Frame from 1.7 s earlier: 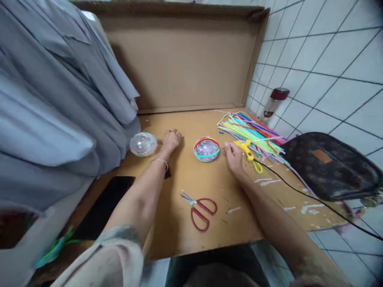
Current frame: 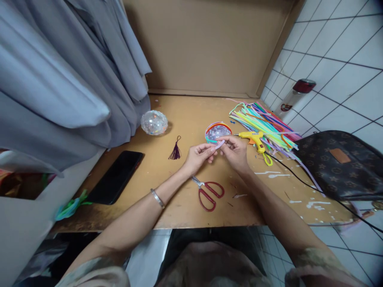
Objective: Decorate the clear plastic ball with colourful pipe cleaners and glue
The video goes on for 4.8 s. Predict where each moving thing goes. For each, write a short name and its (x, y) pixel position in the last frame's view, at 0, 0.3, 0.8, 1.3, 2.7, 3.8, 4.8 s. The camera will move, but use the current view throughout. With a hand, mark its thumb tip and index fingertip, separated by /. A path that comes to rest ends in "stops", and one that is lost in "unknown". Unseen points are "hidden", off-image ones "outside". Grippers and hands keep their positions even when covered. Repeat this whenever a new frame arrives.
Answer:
short lilac pipe cleaner piece: (219, 145) (218, 146) (215, 142) (214, 143) (211, 144) (207, 145) (198, 141)
left hand: (218, 149)/(217, 150) (217, 148)/(215, 151) (211, 146)/(210, 149) (211, 146)/(209, 149) (212, 147)/(210, 145) (212, 146)/(209, 149) (206, 139)/(203, 143)
right hand: (218, 143)/(215, 142) (215, 144)/(211, 144) (213, 145)/(212, 140) (213, 145)/(212, 142) (211, 147)/(211, 153) (210, 150)/(210, 155) (217, 143)/(215, 137)

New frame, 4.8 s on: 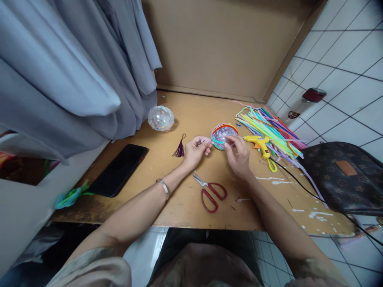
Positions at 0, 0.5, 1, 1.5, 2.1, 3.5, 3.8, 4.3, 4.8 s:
left hand: (213, 140)/(209, 143) (209, 130)/(206, 135) (210, 135)/(207, 140) (211, 138)/(209, 142) (211, 138)/(209, 142) (211, 140)/(207, 140) (212, 140)/(208, 141) stops
right hand: (224, 144)/(223, 138) (221, 144)/(229, 129) (223, 145)/(230, 135) (221, 146)/(230, 137) stops

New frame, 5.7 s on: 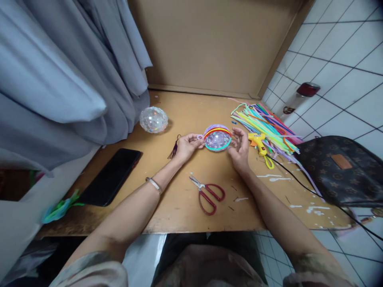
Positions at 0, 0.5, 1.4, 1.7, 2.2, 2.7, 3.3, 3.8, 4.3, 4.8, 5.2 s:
right hand: (227, 147)/(234, 131) (225, 146)/(230, 132) (217, 145)/(229, 132) stops

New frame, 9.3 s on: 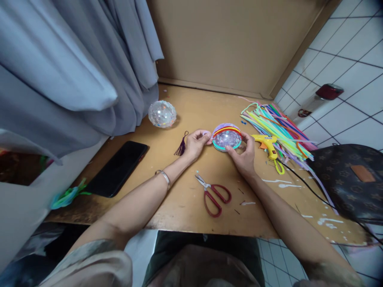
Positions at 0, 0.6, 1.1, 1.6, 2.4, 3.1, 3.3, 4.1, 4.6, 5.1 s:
right hand: (226, 146)/(239, 133) (226, 146)/(239, 134) (226, 146)/(239, 133) (226, 147)/(239, 133) (227, 147)/(239, 133) (227, 147)/(239, 133) (227, 147)/(239, 133) (231, 147)/(240, 133) (239, 142)/(242, 135) (238, 141)/(240, 135)

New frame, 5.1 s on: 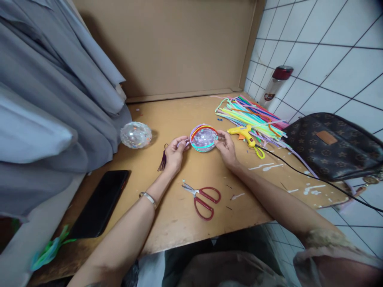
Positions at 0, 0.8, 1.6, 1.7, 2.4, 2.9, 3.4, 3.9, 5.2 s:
right hand: (213, 140)/(215, 133) (213, 140)/(215, 132) (214, 139)/(215, 131) (213, 139)/(215, 131) (214, 140)/(214, 132) (213, 141)/(213, 131) (212, 143)/(215, 134) (209, 144)/(215, 132) (207, 144)/(213, 127)

